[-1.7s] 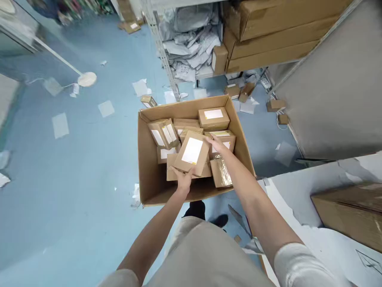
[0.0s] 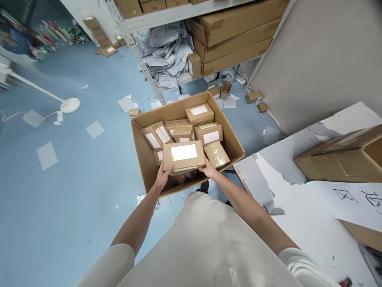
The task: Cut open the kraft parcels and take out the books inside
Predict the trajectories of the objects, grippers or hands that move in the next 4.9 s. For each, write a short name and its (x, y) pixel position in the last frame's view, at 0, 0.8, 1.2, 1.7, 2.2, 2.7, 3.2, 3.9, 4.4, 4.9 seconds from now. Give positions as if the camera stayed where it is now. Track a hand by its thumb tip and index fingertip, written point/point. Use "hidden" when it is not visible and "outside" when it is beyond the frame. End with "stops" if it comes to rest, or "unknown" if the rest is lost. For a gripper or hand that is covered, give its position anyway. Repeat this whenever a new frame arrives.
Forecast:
small kraft parcel with white label and yellow tape: (184, 156) (292, 194) (326, 241) (310, 235) (302, 179) (275, 160) (280, 162) stops
small kraft parcel with white label and yellow tape: (217, 154) (217, 154) (217, 154) (217, 154) (217, 154) (217, 154) (217, 154) (219, 145) (192, 150) (194, 155)
left hand: (173, 165)/(166, 156) (268, 201)/(269, 174) (308, 241)/(305, 214) (294, 231)/(292, 215) (285, 188)/(274, 185) (271, 167)/(264, 172) (222, 172)/(216, 170) (204, 157)/(207, 160) (176, 152)/(175, 152) (186, 165)/(180, 161)
right hand: (197, 169)/(201, 153) (297, 229)/(313, 215) (328, 279)/(340, 268) (313, 267)/(320, 257) (334, 184)/(327, 176) (292, 155)/(290, 153) (293, 144)/(298, 130) (216, 146)/(218, 137) (207, 143)/(209, 137) (214, 158)/(214, 145)

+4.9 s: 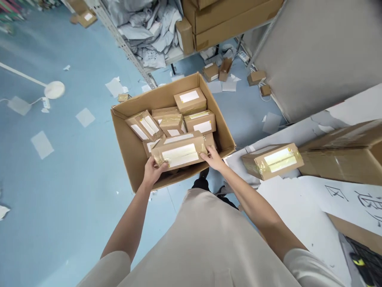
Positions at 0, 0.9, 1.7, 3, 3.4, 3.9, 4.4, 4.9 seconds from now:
small kraft parcel with white label and yellow tape: (180, 152) (286, 185) (283, 180) (286, 183) stops
long kraft parcel with clear tape seam: (174, 154) (174, 154) (174, 154) (167, 148) (254, 228) (327, 266) (311, 243) (306, 239)
left hand: (169, 164)/(164, 159) (280, 198)/(270, 193) (272, 191)/(259, 185) (141, 145)/(145, 144) (220, 214)/(227, 187) (329, 263)/(313, 234) unknown
right hand: (200, 157)/(202, 142) (320, 191)/(307, 181) (316, 185)/(310, 176) (192, 159)/(199, 143) outside/(304, 262) outside outside/(338, 283) (305, 274)/(301, 263)

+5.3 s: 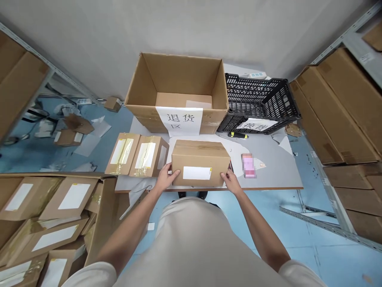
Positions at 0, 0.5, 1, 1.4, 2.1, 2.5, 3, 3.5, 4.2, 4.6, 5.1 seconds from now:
left hand: (179, 170)/(176, 164) (181, 160)/(178, 163) (180, 176)/(173, 165) (180, 178)/(179, 172) (172, 162)/(175, 161) (179, 177)/(178, 168) (176, 163)/(176, 162) (173, 165)/(174, 161) (179, 170)/(175, 162) (178, 166)/(175, 161) (180, 167)/(172, 158)
right hand: (222, 173)/(220, 171) (220, 158)/(218, 161) (225, 172)/(223, 165) (219, 177)/(219, 169) (226, 160)/(221, 159) (218, 178)/(219, 166) (222, 158)/(219, 160) (224, 161)/(220, 160) (223, 161)/(221, 166) (219, 156)/(218, 162) (228, 168)/(232, 166)

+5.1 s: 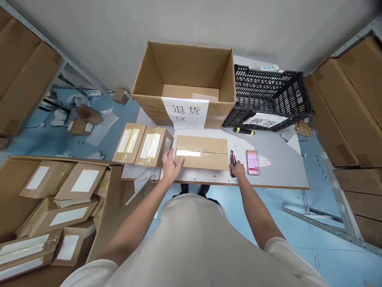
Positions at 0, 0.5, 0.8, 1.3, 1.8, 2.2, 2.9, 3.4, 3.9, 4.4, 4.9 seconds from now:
red and black utility knife: (233, 163) (212, 143) (178, 155) (174, 154) (207, 155) (255, 159) (245, 161) (244, 170) (234, 175) (224, 152) (221, 185)
left hand: (183, 159)/(176, 149) (195, 168)/(195, 158) (196, 169)/(195, 158) (195, 169)/(194, 158) (196, 168)/(194, 158) (197, 169)/(195, 156) (196, 171)/(192, 142) (197, 170)/(192, 142) (184, 138)/(183, 133) (186, 171)/(184, 170) (199, 131)/(199, 123)
right hand: (232, 163)/(235, 162) (221, 151)/(219, 140) (198, 154)/(186, 148) (194, 154)/(184, 149) (222, 152)/(210, 150) (259, 162)/(252, 153) (240, 163)/(240, 154) (242, 174)/(237, 164) (236, 172)/(233, 170) (224, 149)/(225, 148) (223, 182)/(221, 180)

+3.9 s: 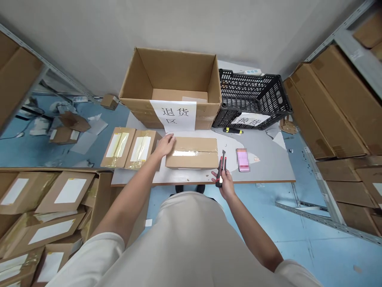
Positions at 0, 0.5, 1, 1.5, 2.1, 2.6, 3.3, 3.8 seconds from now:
red and black utility knife: (221, 170) (214, 148) (211, 180) (226, 148) (226, 163) (227, 163) (228, 184) hidden
left hand: (175, 139)/(174, 135) (178, 172)/(176, 171) (189, 132)/(189, 125) (173, 161)/(167, 154) (191, 170)/(186, 145) unknown
right hand: (225, 169)/(224, 168) (214, 148)/(214, 147) (214, 180)/(212, 178) (226, 150)/(226, 148) (228, 167)/(230, 158) (228, 167)/(229, 157) (233, 186)/(231, 176) unknown

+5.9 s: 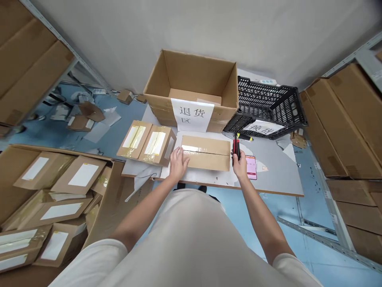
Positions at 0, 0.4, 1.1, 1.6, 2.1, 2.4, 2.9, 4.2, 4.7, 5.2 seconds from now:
red and black utility knife: (236, 149) (195, 148) (205, 146) (247, 154) (240, 160) (238, 162) (247, 175) (225, 184) (231, 163) (236, 164)
left hand: (189, 159)/(186, 149) (197, 168)/(197, 159) (197, 165)/(197, 155) (199, 168)/(198, 149) (199, 169)/(197, 142) (200, 168)/(198, 142) (200, 165)/(198, 140) (207, 138)/(207, 129) (185, 141)/(180, 138) (196, 155)/(195, 141)
right hand: (234, 153)/(235, 147) (202, 152)/(195, 144) (217, 148)/(205, 147) (253, 161)/(250, 152) (242, 164)/(241, 157) (242, 166)/(240, 158) (250, 178)/(248, 170) (227, 184)/(224, 183) (232, 163)/(231, 161) (237, 167)/(240, 160)

